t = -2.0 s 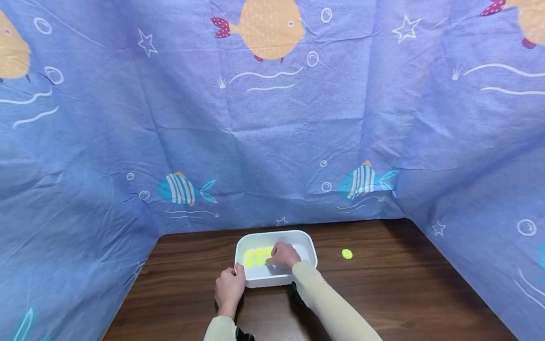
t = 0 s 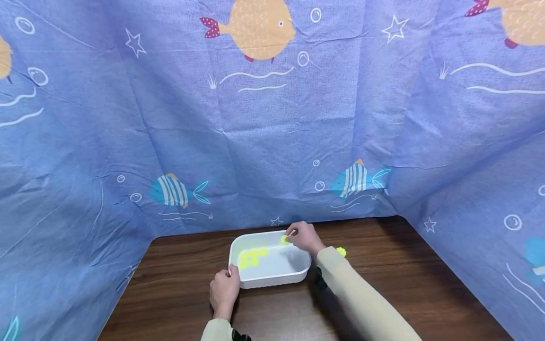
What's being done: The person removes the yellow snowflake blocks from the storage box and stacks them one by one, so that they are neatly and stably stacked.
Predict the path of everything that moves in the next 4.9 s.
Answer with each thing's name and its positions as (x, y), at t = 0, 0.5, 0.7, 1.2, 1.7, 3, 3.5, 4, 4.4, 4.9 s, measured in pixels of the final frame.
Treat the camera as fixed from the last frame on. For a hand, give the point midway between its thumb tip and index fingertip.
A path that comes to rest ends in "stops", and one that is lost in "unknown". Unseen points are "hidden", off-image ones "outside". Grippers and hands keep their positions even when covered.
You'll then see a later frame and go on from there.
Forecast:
yellow snowflake block: (284, 240) (309, 225) (322, 229) (339, 243) (340, 248) stops
right hand: (286, 240) (312, 225) (326, 228) (343, 243) (345, 249) (346, 250) (347, 251) (346, 250) (335, 239) (306, 230)

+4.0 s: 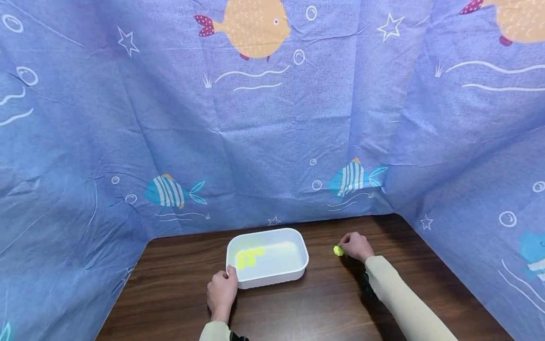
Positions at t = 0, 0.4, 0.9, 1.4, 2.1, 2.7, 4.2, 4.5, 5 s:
yellow snowflake block: (261, 251) (261, 251) (261, 251) (261, 251) (260, 252) (272, 252) (292, 234) (313, 226) (334, 234)
right hand: (344, 249) (333, 238) (303, 230) (273, 237) (262, 258) (273, 259) (295, 234) (317, 226) (340, 236)

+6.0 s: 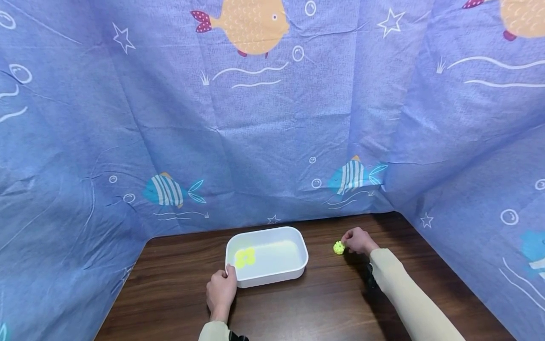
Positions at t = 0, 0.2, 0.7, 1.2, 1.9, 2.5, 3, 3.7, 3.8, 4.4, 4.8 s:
yellow snowflake block: (250, 260) (250, 260) (250, 260) (250, 260) (250, 260) (250, 260) (250, 260) (254, 258) (255, 257) (261, 256) (264, 256)
right hand: (346, 246) (345, 246) (344, 246) (345, 247) (338, 234) (293, 224) (261, 248) (257, 261) (258, 261) (264, 261) (266, 254)

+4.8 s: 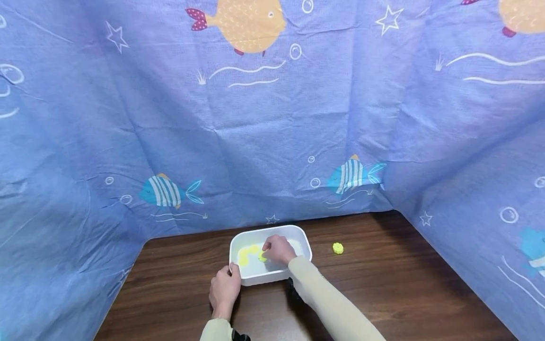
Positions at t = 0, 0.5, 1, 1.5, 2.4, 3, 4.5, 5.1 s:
yellow snowflake block: (263, 257) (290, 226) (320, 229) (339, 241) (338, 245) stops
right hand: (265, 254) (292, 226) (324, 228) (345, 240) (343, 244) (343, 245) (341, 233) (278, 236)

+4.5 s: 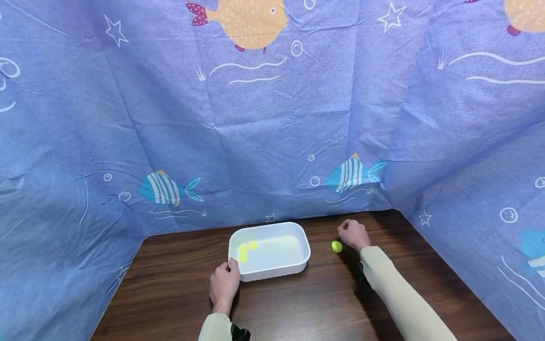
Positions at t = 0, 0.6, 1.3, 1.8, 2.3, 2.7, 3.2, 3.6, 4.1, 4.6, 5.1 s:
yellow snowflake block: (253, 246) (253, 246) (256, 247) (273, 248) (277, 251) (283, 244) (316, 219) (335, 230) (338, 242) stops
right hand: (341, 232) (278, 234) (264, 259) (275, 254) (279, 255) (283, 242) (318, 217) (338, 229) (343, 240) stops

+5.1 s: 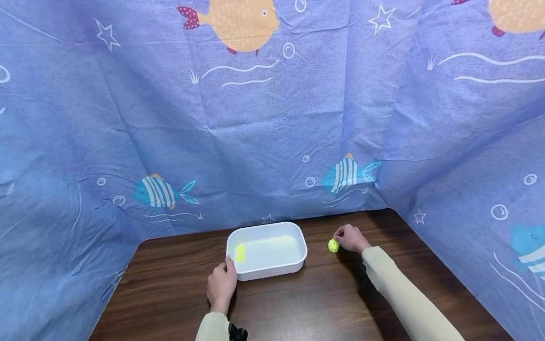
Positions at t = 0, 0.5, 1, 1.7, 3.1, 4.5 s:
yellow snowflake block: (240, 258) (240, 258) (240, 258) (240, 258) (241, 258) (257, 253)
right hand: (337, 241) (336, 241) (334, 243) (334, 244) (241, 256) (260, 259)

